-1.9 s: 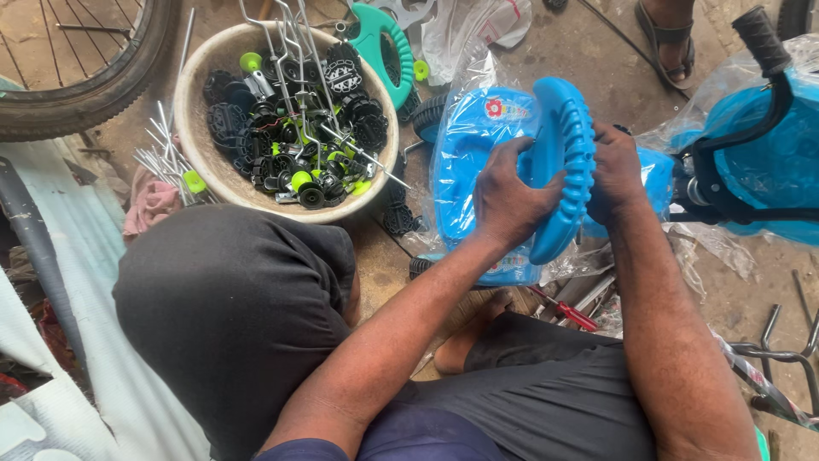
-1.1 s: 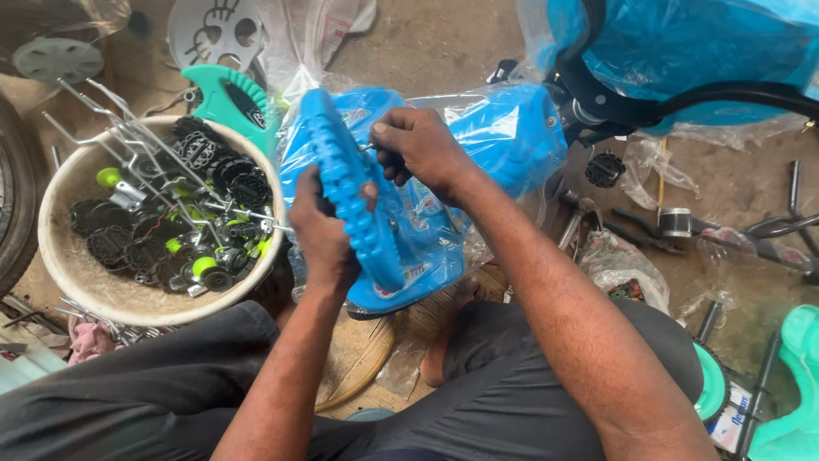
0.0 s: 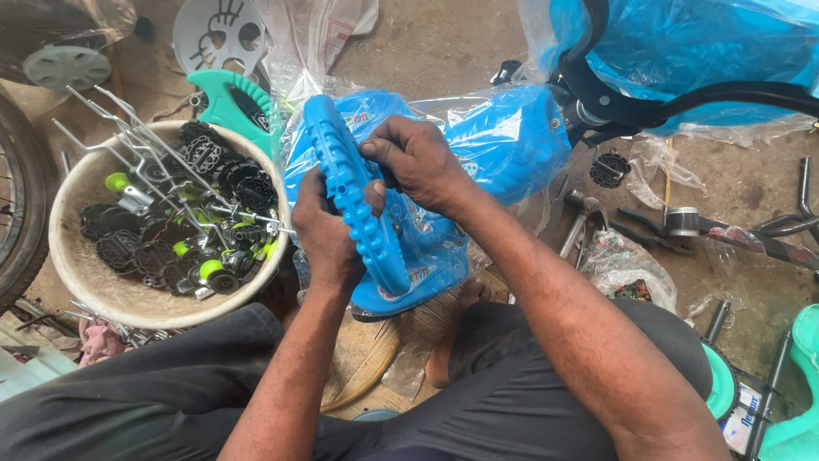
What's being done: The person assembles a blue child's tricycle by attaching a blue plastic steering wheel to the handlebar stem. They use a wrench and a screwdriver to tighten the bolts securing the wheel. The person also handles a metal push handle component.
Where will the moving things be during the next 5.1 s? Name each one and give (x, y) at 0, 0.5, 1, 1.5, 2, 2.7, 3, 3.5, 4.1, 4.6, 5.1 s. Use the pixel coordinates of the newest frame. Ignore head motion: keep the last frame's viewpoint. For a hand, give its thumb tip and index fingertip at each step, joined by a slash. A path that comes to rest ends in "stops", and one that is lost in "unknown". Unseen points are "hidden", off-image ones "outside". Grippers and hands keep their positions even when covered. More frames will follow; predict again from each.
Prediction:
blue child's tricycle in plastic wrap: (512, 141) (512, 141) (512, 141) (512, 141) (512, 141) (512, 141) (512, 141) (512, 141) (512, 141) (498, 148) (515, 166)
blue ribbed plastic steering wheel piece: (357, 195) (360, 195) (365, 196) (366, 196) (371, 204) (381, 186) (380, 186) (384, 188) (379, 173) (380, 185) (429, 214)
left hand: (378, 186)/(347, 172) (378, 189)/(350, 172) (382, 193)/(356, 191) (382, 195)/(350, 164) (348, 189)/(343, 172) (310, 198)/(302, 170) (309, 188)/(311, 169) (326, 176)/(335, 165) (332, 158)/(342, 147) (336, 155)/(347, 149) (384, 170)/(387, 167)
right hand: (368, 145)/(375, 154) (373, 145)/(372, 160) (371, 156)/(374, 163) (387, 168)/(377, 150) (384, 176)/(365, 159) (384, 166)/(375, 156) (376, 177)/(365, 168) (374, 217)/(358, 201) (359, 188)/(359, 177) (365, 197)/(356, 162) (408, 227)/(412, 217)

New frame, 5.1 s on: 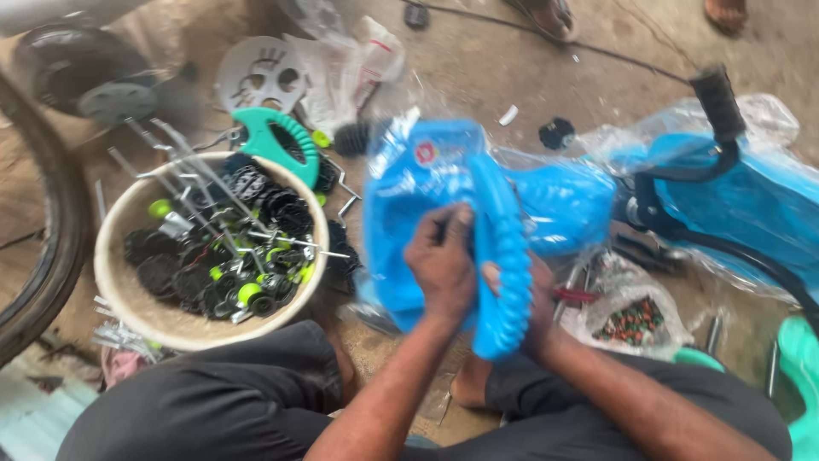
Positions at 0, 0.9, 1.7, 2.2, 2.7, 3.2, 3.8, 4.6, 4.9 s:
blue child's tricycle in plastic wrap: (569, 207) (548, 155) (548, 155) (548, 155) (548, 155) (548, 155) (548, 155) (548, 155) (497, 154)
blue ribbed plastic steering wheel piece: (499, 254) (332, 185) stops
left hand: (464, 213)/(464, 210) (632, 285)/(634, 285) (506, 185)/(500, 188) (474, 192)/(468, 190) (489, 186)/(483, 185) (531, 238)/(538, 223) (499, 310)/(511, 303) (484, 281)/(494, 282) (420, 260)/(430, 256)
right hand: (484, 266)/(486, 256) (686, 294)/(665, 263) (568, 171)/(568, 159) (597, 97)/(609, 78) (571, 222)/(571, 194) (539, 240)/(535, 231) (529, 344)/(528, 335) (512, 262)/(508, 260) (473, 131)/(483, 114)

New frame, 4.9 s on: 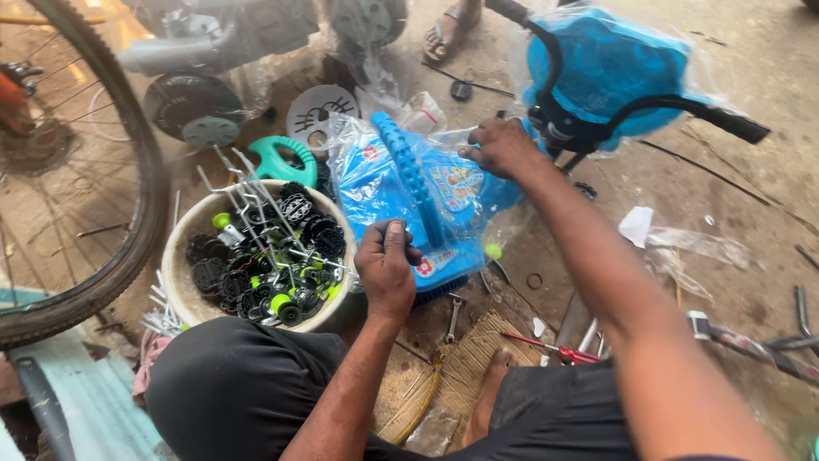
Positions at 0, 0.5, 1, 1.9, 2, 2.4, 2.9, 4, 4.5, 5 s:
blue child's tricycle in plastic wrap: (486, 179) (534, 195) (501, 164) (509, 161) stops
blue ribbed plastic steering wheel piece: (409, 179) (409, 179) (404, 182) (404, 188) (401, 189) (396, 192) (395, 190) (396, 188) (400, 190) (406, 189)
left hand: (398, 225)/(408, 227) (381, 189)/(391, 194) (385, 188)/(393, 194) (386, 174)/(388, 173) (388, 176)/(389, 170) stops
right hand: (463, 156)/(474, 146) (453, 174)/(479, 175) (427, 164)/(417, 155) (412, 167)/(400, 159) (412, 166)/(400, 161) (414, 164)/(404, 162) stops

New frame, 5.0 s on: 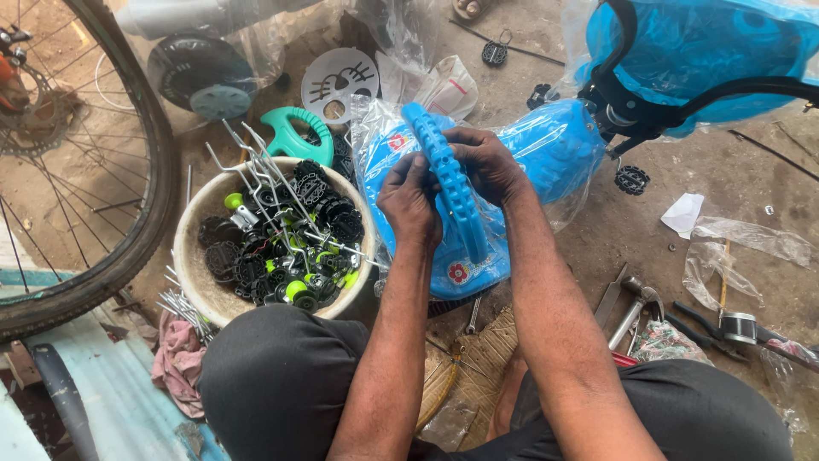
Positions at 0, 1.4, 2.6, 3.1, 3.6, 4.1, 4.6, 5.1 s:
blue child's tricycle in plastic wrap: (553, 150) (553, 150) (553, 150) (552, 162) (556, 165) (590, 217) (590, 219) (612, 219)
blue ribbed plastic steering wheel piece: (445, 182) (441, 180) (443, 172) (454, 179) (450, 173) (468, 175) stops
red-handled screwdriver: (623, 359) (623, 359) (623, 359) (623, 359) (623, 359) (623, 359) (619, 345) (637, 270)
left hand: (418, 156)/(421, 151) (412, 159)/(416, 153) (419, 162)/(418, 150) (469, 178)/(422, 138) (482, 186)/(441, 146) (474, 193)/(460, 139) (452, 171)/(448, 147) (496, 173)/(480, 151)

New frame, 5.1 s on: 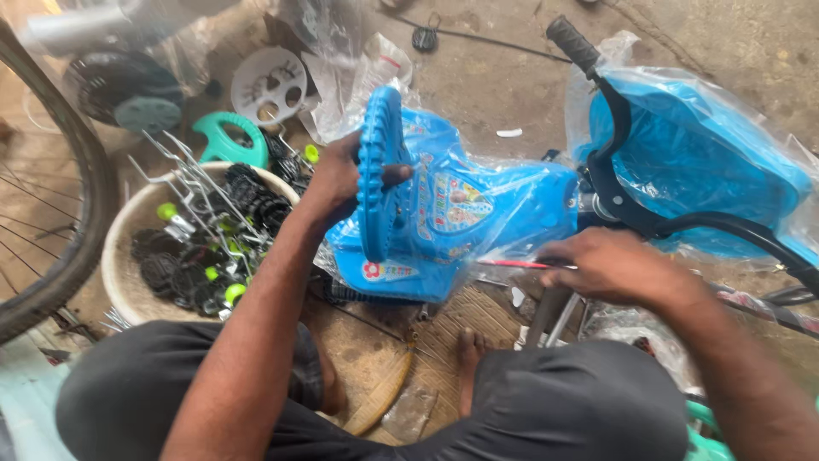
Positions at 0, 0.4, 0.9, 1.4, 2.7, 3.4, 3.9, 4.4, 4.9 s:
blue child's tricycle in plastic wrap: (531, 205) (510, 208) stops
red-handled screwdriver: (537, 265) (497, 129) (473, 120) (471, 120) (472, 141) (474, 139) (479, 135) (476, 156) (478, 159)
left hand: (401, 173)/(388, 149) (397, 164)/(377, 148) (369, 136)/(377, 142) (372, 150)/(371, 141) (362, 158)/(366, 149) (367, 151)/(361, 150) (364, 158)/(371, 151) stops
right hand: (561, 272)/(542, 251) (486, 140)/(473, 138) (475, 143)/(474, 142) (472, 146)/(476, 144) (458, 161)/(465, 155) (455, 161)/(467, 158) (450, 159)/(472, 155) (488, 186)/(481, 166) (504, 203)/(498, 178)

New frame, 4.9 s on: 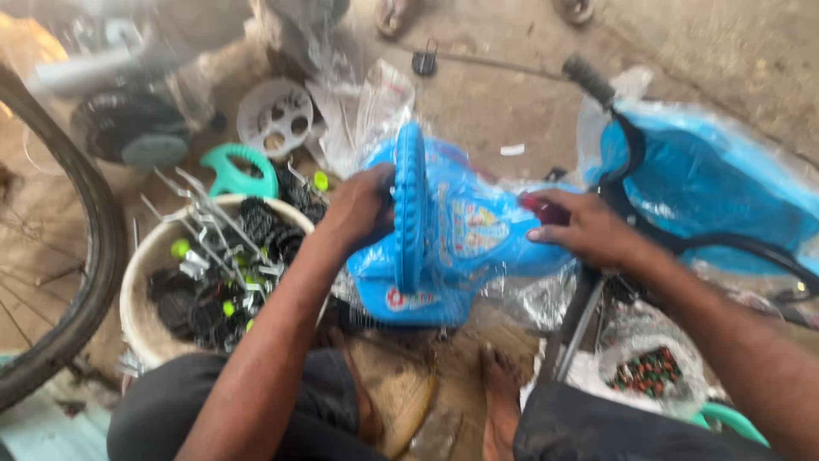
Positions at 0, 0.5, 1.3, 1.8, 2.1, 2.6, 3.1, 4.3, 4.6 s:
red-handled screwdriver: (527, 200) (520, 189) (518, 189) (517, 184) (517, 192) (513, 205) (508, 199) (519, 182) (516, 201)
right hand: (537, 231)/(528, 203) (551, 213)/(555, 183) (545, 209)/(551, 182) (548, 198)/(553, 181) (548, 226)/(548, 194) (551, 225)/(543, 209) (543, 231)/(539, 210) (554, 204)/(566, 179) (544, 200)/(543, 208)

